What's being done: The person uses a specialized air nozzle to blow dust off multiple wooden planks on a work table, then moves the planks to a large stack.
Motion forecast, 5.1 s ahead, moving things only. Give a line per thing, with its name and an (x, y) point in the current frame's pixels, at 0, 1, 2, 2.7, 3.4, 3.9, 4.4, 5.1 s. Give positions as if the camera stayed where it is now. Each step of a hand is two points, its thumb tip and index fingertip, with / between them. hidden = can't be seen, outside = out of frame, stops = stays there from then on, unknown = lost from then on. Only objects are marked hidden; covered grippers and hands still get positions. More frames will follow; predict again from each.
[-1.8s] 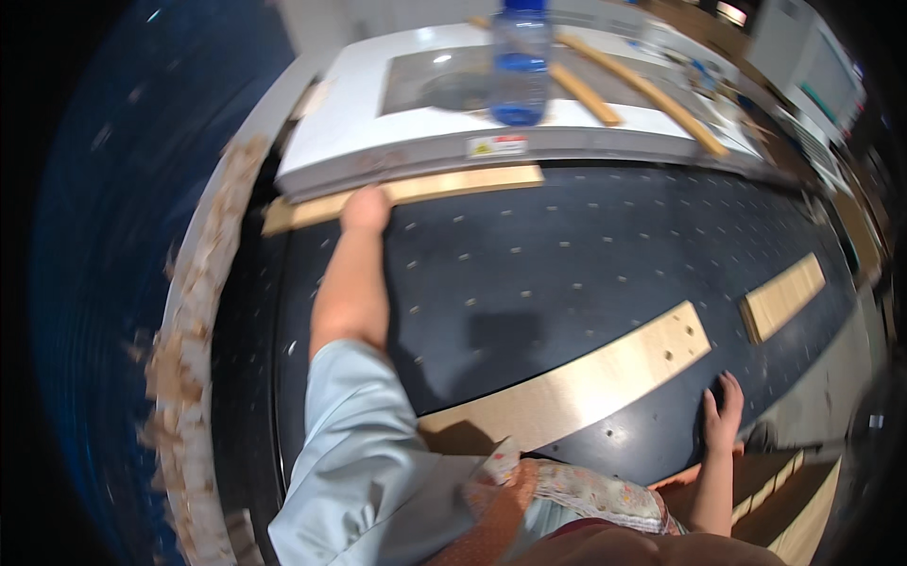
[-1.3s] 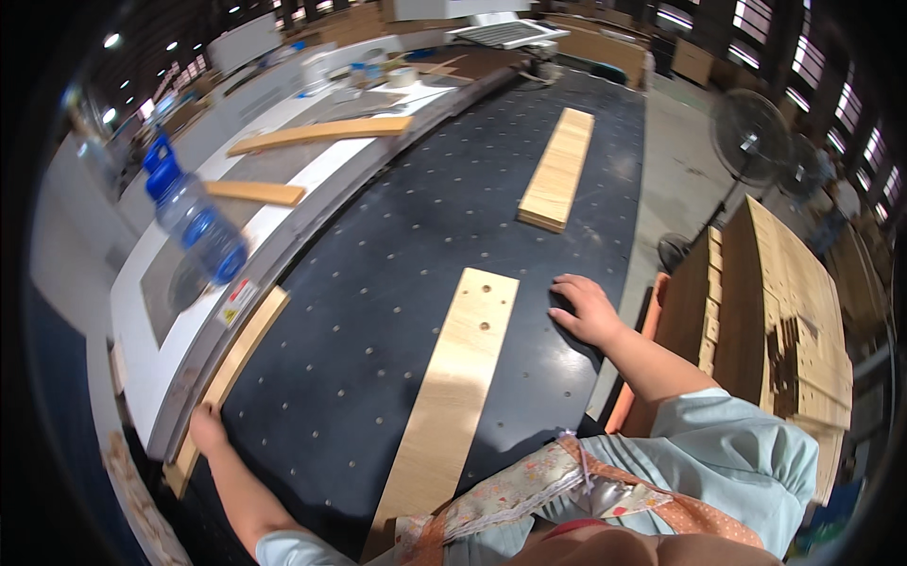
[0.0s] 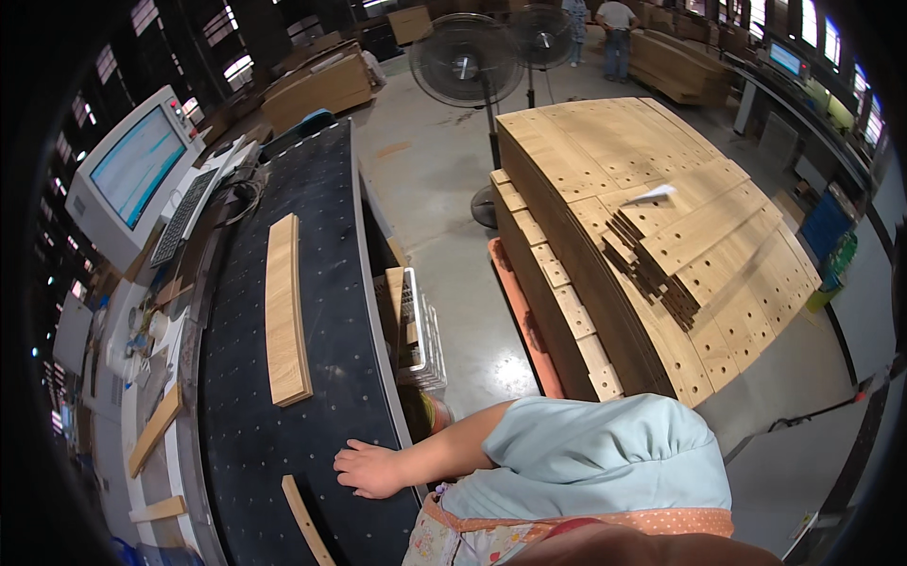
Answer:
light wooden plank with drilled holes: (312, 531) outside outside outside outside outside stops
right hand: (361, 496)/(347, 483) (367, 494)/(344, 486) outside outside outside outside stops

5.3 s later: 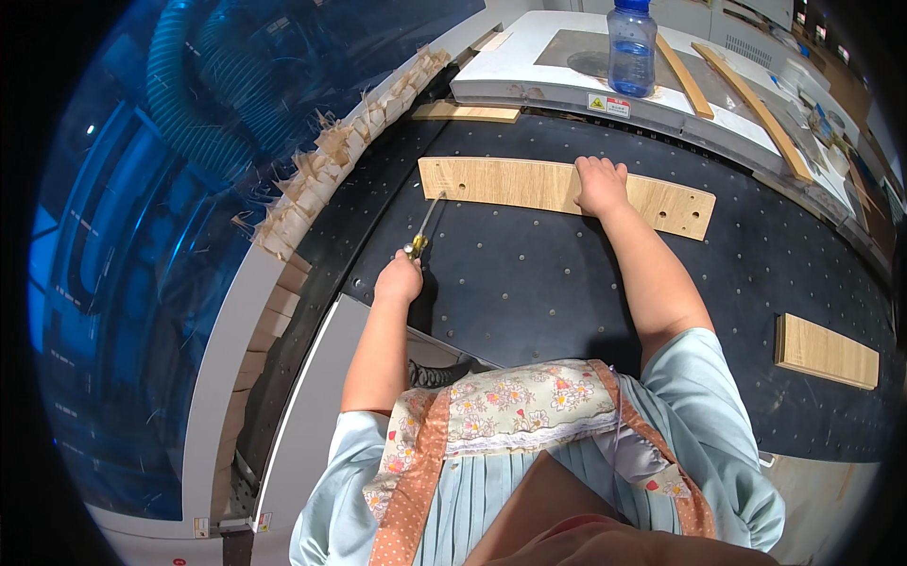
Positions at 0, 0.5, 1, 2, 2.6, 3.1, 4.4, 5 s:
light wooden plank with drilled holes: (564, 188) (565, 188) (567, 188) (524, 126) (634, 116) (629, 142) (627, 155) (630, 154)
brass air nozzle gun: (415, 246) (414, 246) (408, 222) (479, 245) (478, 250) (474, 238) (452, 241) (457, 251)
left hand: (417, 258)/(403, 261) (413, 258)/(402, 263) (408, 233)/(396, 238) (474, 264)/(466, 263) (471, 268)/(455, 259) (470, 255)/(455, 256) (451, 257)/(438, 256) (455, 269)/(442, 267)
right hand: (581, 198)/(581, 171) (585, 191)/(580, 174) (586, 193)/(582, 174) (542, 142)/(553, 127) (595, 131)/(605, 119) (603, 151)/(610, 141) (617, 162)/(624, 150) (619, 161)/(625, 149)

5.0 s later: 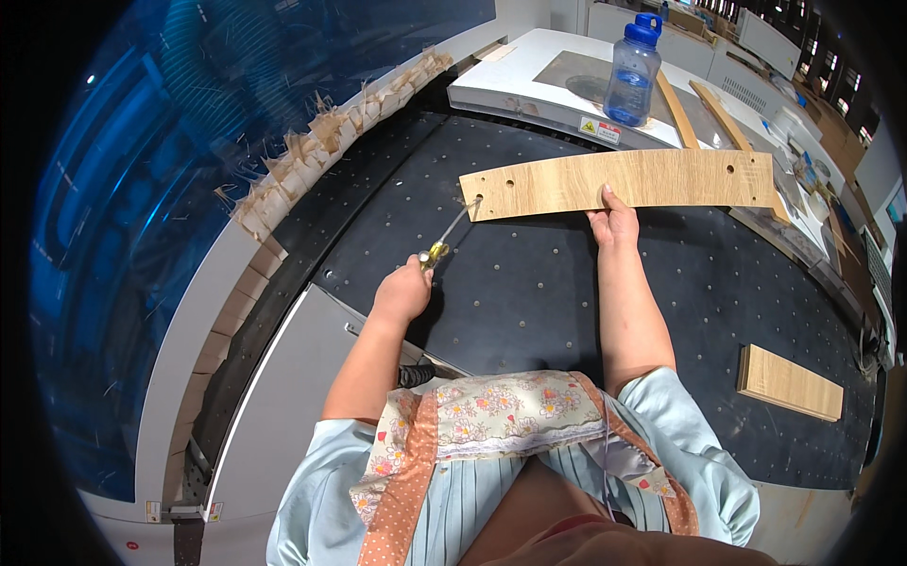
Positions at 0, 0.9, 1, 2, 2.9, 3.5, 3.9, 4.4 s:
light wooden plank with drilled holes: (614, 180) (616, 179) (616, 179) (574, 91) (597, 87) (643, 95) (791, 484) outside
brass air nozzle gun: (434, 255) (444, 266) (444, 266) (309, 268) (299, 285) stops
left hand: (428, 272)/(416, 269) (436, 281)/(424, 276) (436, 282)/(423, 277) (322, 276)/(311, 271) (318, 315)/(309, 309) (448, 272)/(452, 248) (565, 346)/(596, 342) (608, 426)/(641, 435)
right hand: (602, 185)/(610, 174) (603, 185)/(610, 174) (603, 185)/(610, 173) (568, 93)/(579, 83) (579, 153)/(586, 144) (611, 185)/(626, 178) (743, 487)/(758, 485) outside

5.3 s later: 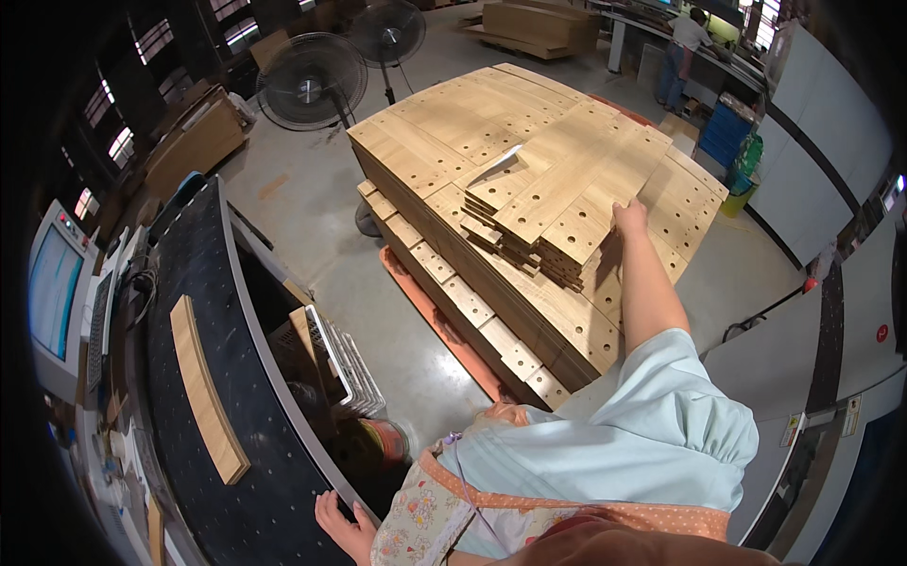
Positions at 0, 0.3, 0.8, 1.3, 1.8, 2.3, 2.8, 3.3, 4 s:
plain light wooden plank: (206, 391) (206, 391) (206, 391) (206, 391) (204, 394) (223, 443) (274, 510) outside outside
left hand: (353, 511)/(330, 496) (361, 516)/(340, 503) outside outside outside outside outside outside outside
right hand: (610, 201)/(625, 202) (569, 183)/(589, 156) (328, 481)/(307, 483) (205, 442)/(191, 430) (214, 440)/(208, 431) (246, 499)/(223, 483) unknown

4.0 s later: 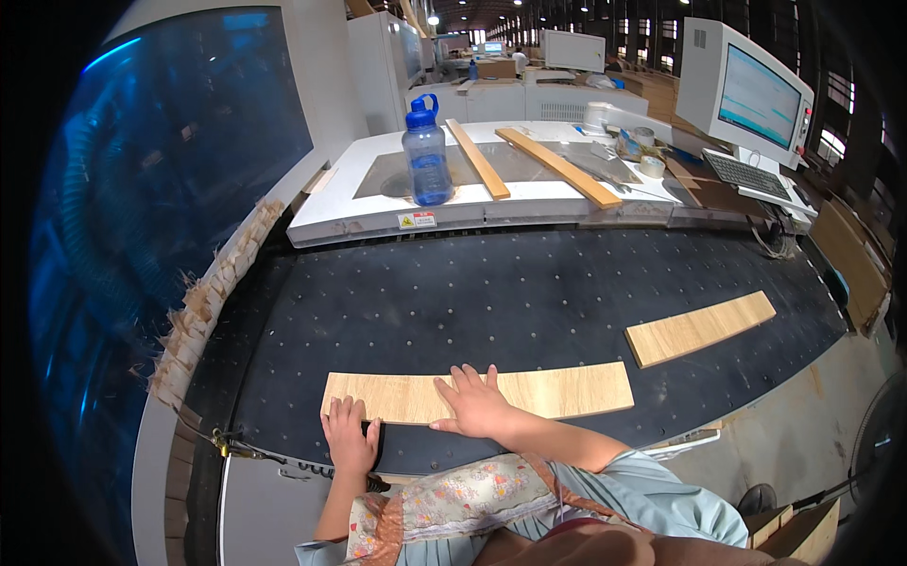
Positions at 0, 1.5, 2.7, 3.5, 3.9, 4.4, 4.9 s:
plain light wooden plank: (479, 396) (486, 401) (475, 402) (462, 401) (464, 403) (455, 400) (425, 371)
left hand: (375, 423)/(359, 404) (370, 427)/(354, 407) (368, 427)/(356, 413) (396, 431)/(373, 399) (445, 433)/(442, 380) (436, 432)/(433, 379) (415, 418)/(400, 374)
right hand: (434, 426)/(439, 379) (446, 436)/(441, 388) (446, 436)/(442, 387) (445, 434)/(439, 382) (528, 427)/(520, 373) (510, 404)/(505, 371) (473, 373)/(477, 364)

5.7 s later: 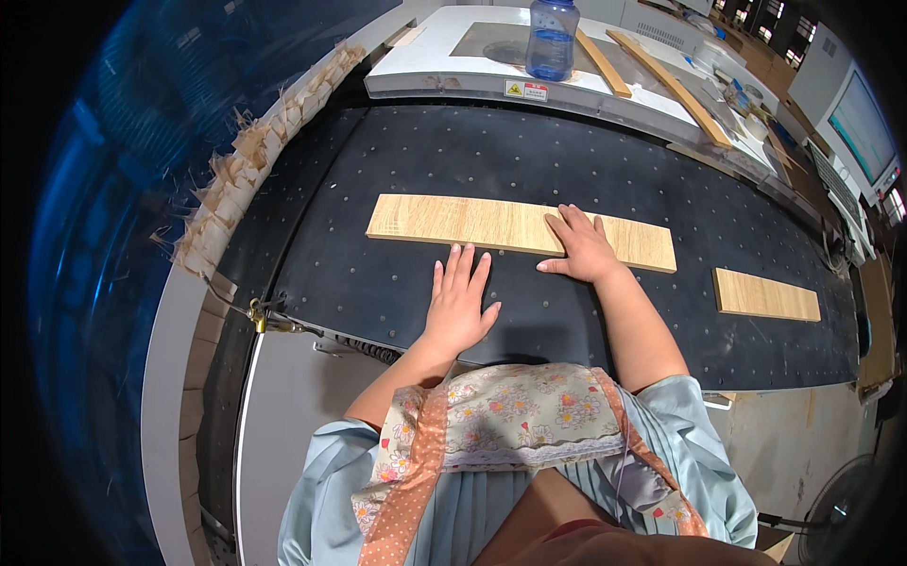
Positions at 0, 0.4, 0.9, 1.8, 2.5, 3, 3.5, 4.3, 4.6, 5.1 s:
brass air nozzle gun: (258, 316) (258, 316) (258, 316) (258, 316) (257, 305) (450, 403) (263, 367) (266, 291) (256, 307) (256, 307)
plain light wooden plank: (524, 228) (525, 228) (520, 243) (580, 208) (656, 192) (638, 204) (542, 222) (528, 230) (522, 237) (524, 249)
left hand: (493, 305)/(484, 256) (492, 304)/(480, 257) (489, 304)/(479, 265) (297, 330)/(291, 328) (270, 316)/(271, 310) (420, 417)/(408, 414) (272, 376)/(264, 373) (276, 301)/(268, 298) (331, 336)/(306, 321) (377, 304)/(372, 296)
right hand: (542, 267)/(550, 215) (533, 261)/(546, 209) (528, 280)/(538, 225) (581, 241)/(595, 191) (661, 243)/(688, 207) (640, 241)/(663, 202) (549, 251)/(561, 211) (538, 263)/(549, 221) (536, 274)/(544, 224) (529, 291)/(535, 233)

